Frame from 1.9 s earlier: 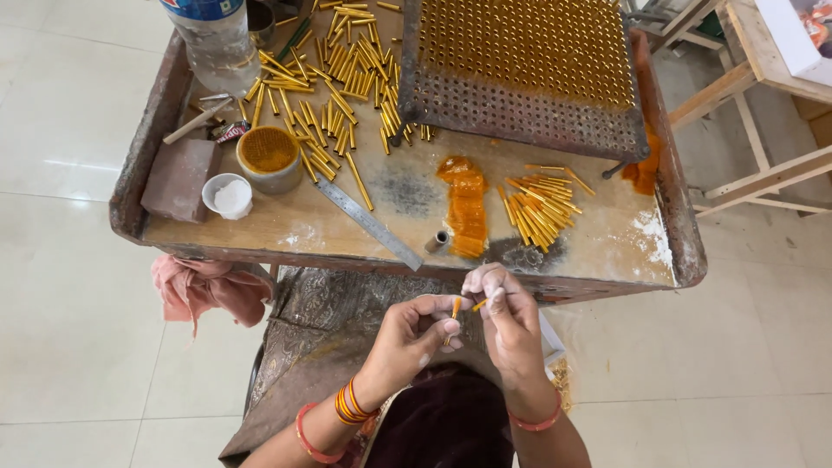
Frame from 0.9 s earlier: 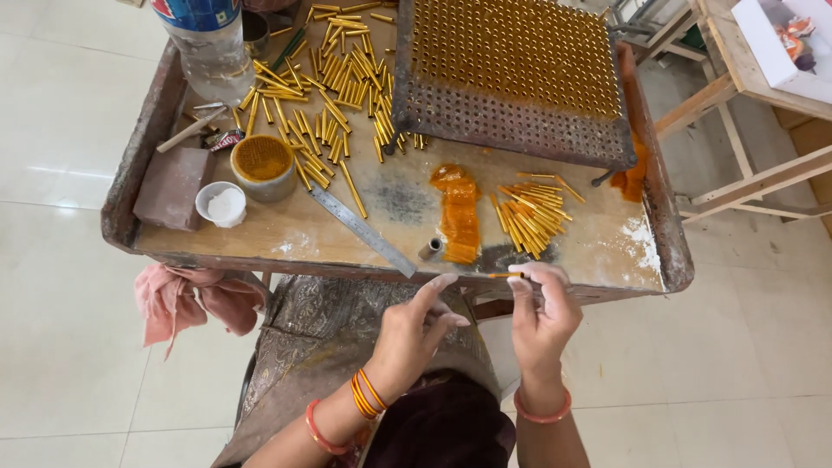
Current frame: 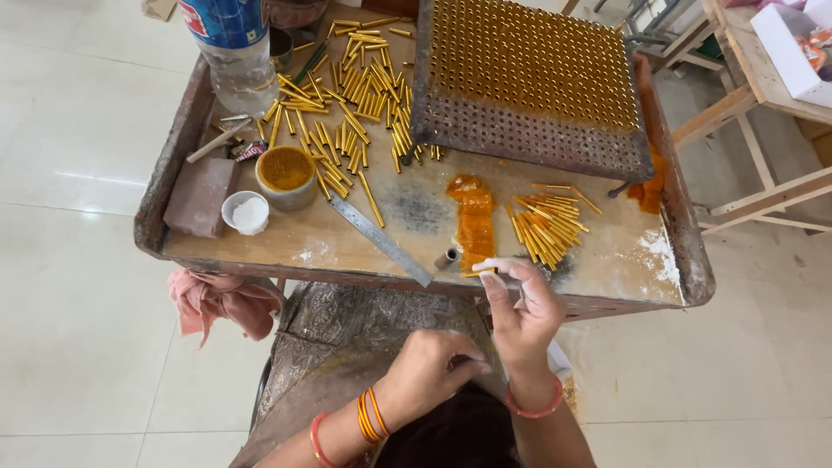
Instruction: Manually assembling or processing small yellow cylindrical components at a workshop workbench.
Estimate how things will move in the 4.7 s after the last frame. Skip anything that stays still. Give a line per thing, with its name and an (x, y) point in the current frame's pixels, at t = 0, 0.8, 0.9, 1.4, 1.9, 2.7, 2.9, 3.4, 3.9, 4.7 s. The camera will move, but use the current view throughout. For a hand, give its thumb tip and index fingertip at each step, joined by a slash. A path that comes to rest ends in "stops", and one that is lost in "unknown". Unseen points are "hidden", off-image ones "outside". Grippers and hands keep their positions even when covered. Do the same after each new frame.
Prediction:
gold metal tube with orange bristles: (480, 273) hidden hidden hidden hidden (520, 333) (526, 336) (470, 318) (468, 327) (440, 302)
gold metal tube: (365, 185) (394, 182) (398, 182) (416, 222) (406, 234) stops
left hand: (481, 368)/(479, 362) (384, 202)/(386, 176) (385, 205)/(391, 181) (410, 227)/(400, 183) (425, 313)/(441, 315) (494, 357)/(487, 325) (508, 349)/(502, 326) (477, 328)/(482, 322) (454, 317)/(457, 313) (418, 309)/(400, 269)
right hand: (489, 276)/(496, 263) (455, 264)/(467, 245) (452, 266)/(464, 247) (446, 271)/(460, 251) (451, 265)/(463, 238) (540, 330)/(533, 324) (539, 337)/(537, 329) (487, 337)/(497, 330) (469, 338)/(468, 317) (445, 313)/(448, 295)

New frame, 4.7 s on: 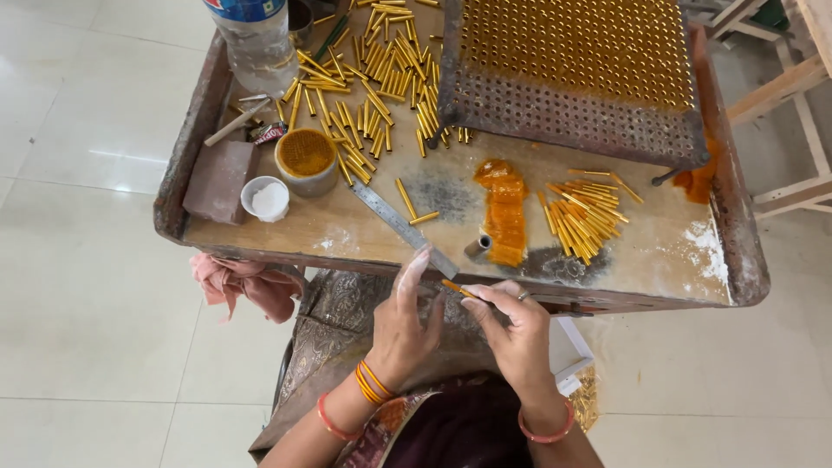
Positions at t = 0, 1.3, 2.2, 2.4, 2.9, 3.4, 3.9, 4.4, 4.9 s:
gold metal tube: (424, 218) (424, 218) (424, 218) (424, 218) (424, 218) (424, 218) (424, 218) (469, 269) (508, 312)
left hand: (439, 297)/(420, 255) (434, 289)/(415, 254) (437, 294)/(446, 280) (401, 285)/(401, 257) (437, 289)/(419, 253) (437, 288)/(417, 256) (443, 301)/(461, 271) (435, 222)/(434, 214) (496, 321)/(500, 275)
right hand: (467, 302)/(471, 284) (465, 295)/(464, 278) (471, 322)/(468, 300) (470, 314)/(472, 293) (472, 301)/(472, 283) (467, 300)/(467, 281) (470, 299)/(470, 280) (551, 249)/(558, 239) (521, 245)/(523, 237)

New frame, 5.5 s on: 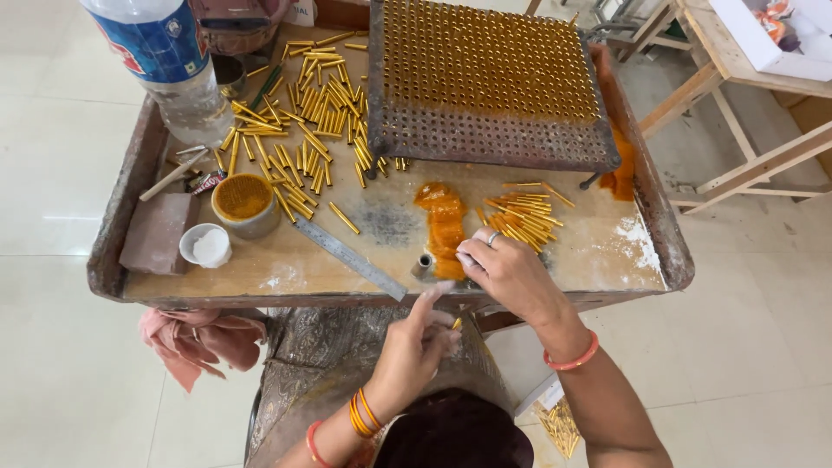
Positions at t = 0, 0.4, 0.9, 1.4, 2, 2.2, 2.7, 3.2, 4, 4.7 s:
gold metal tube: (456, 324) (410, 281) (433, 314) (436, 324) (435, 324) (432, 324) (444, 317) (485, 281) (465, 321) (458, 304)
tuft of orange bristles: hidden (449, 300) (445, 333) (472, 320) (455, 324) (444, 322) hidden hidden hidden hidden
left hand: (453, 337)/(447, 286) (424, 334)/(419, 294) (428, 318)/(437, 326) (428, 331)/(420, 306) (428, 328)/(426, 319) (423, 327)/(422, 317) (437, 326)/(430, 311) (462, 327)/(450, 277) (448, 348)/(435, 320) (416, 316)/(409, 300)
right hand: (463, 260)/(465, 252) (461, 309)/(465, 301) (431, 363)/(444, 318) (472, 317)/(470, 313) (451, 322)/(454, 314) (445, 327)/(448, 314) (449, 314)/(456, 301) (479, 282)/(484, 272) (480, 316)/(478, 311) (466, 303)/(470, 296)

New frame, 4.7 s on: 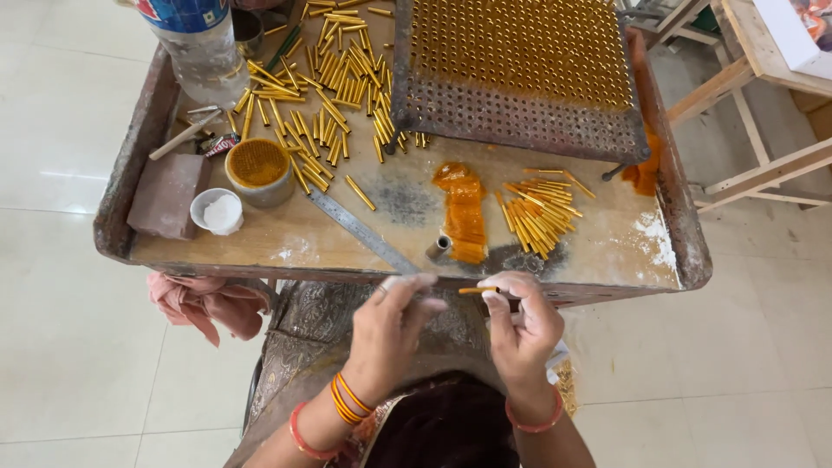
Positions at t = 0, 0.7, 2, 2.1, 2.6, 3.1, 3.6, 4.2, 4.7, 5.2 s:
gold metal tube: (478, 290) (490, 257) hidden hidden hidden (482, 298) (496, 314) (459, 317) (444, 325) (430, 315)
gold metal tube: (360, 192) (391, 178) (389, 193) stops
left hand: (432, 299)/(427, 282) (380, 194)/(383, 153) (401, 242)/(402, 233) (408, 286)/(413, 282) (442, 342)/(468, 354) (453, 298)/(489, 302) (473, 338)/(460, 304) (458, 331)/(459, 314) (431, 321)/(428, 311) (394, 301)/(405, 289)
right hand: (486, 290)/(491, 283) (491, 262)/(502, 248) (434, 258)/(445, 236) (432, 258)/(442, 237) (428, 263)/(442, 237) (482, 290)/(484, 281) (516, 312)/(512, 304) (480, 327)/(485, 321) (448, 338)/(446, 315) (439, 330)/(434, 313)

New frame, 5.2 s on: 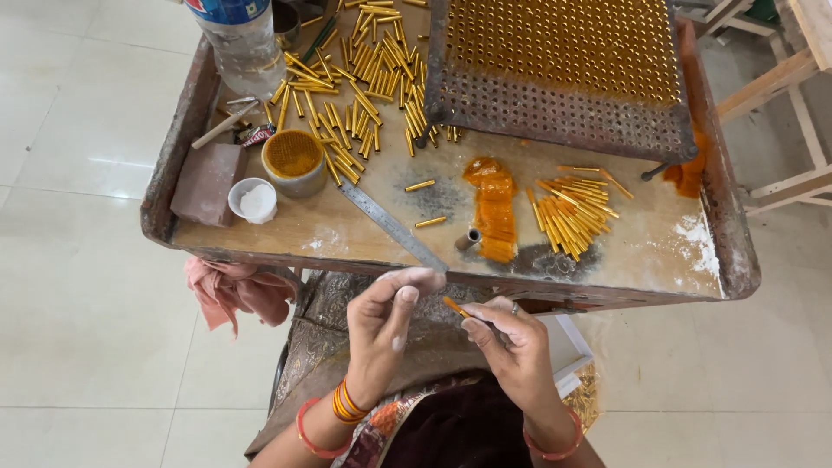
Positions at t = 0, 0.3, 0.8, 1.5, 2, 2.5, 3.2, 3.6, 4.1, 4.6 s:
gold metal tube: (458, 309) (452, 298) (450, 278) (451, 276) (576, 241) hidden hidden hidden hidden hidden
gold metal tube: (430, 222) (430, 222) (430, 222) (430, 222) (435, 220) (499, 310) (502, 341) (463, 282) (479, 268) (480, 281)
left hand: (423, 294)/(434, 282) (421, 293)/(405, 260) (426, 290)/(407, 256) (429, 299)/(449, 269) (434, 229)/(432, 211) (487, 316)/(496, 274) (492, 350)/(506, 310) (463, 309)/(466, 290) (476, 285)/(477, 284) (465, 291)/(472, 276)
right hand: (466, 325)/(462, 307) (460, 309)/(457, 295) (459, 293)/(457, 274) (457, 293)/(458, 279) (563, 234)/(577, 219) (511, 239)/(513, 230) (509, 246)/(512, 237) (518, 247)/(523, 238) (504, 308)/(492, 297) (499, 296)/(506, 291)

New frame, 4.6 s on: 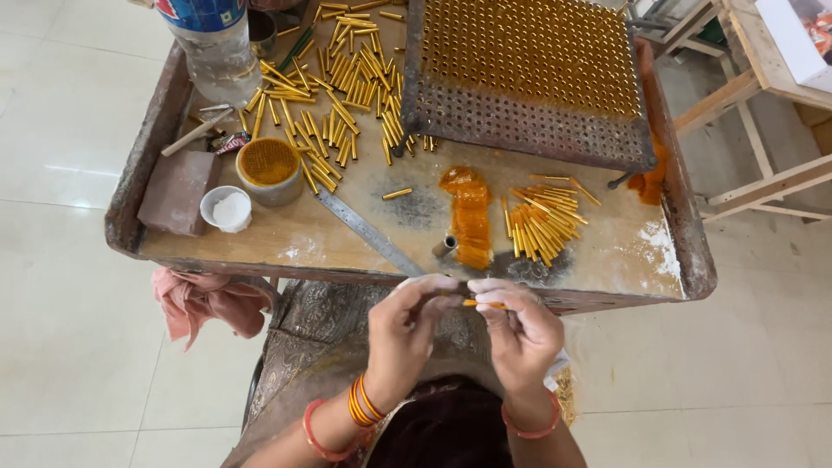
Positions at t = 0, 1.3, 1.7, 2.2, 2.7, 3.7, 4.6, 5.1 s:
gold metal tube: (458, 289) (454, 288) (471, 271) (498, 298) (456, 298) (454, 321) (469, 277) (476, 292)
left hand: (443, 299)/(450, 283) (442, 303)/(436, 282) (420, 307)/(420, 286) (464, 313)/(464, 311) (455, 310)/(462, 305) (457, 319)/(470, 303) (437, 308)/(436, 297) (461, 310)/(454, 296)
right hand: (476, 303)/(483, 298) (455, 296)/(464, 281) (466, 271)/(470, 264) (525, 291)/(517, 287) (477, 308)/(483, 303) (513, 286)/(504, 292) (477, 273)/(486, 267) (498, 284)/(492, 279)

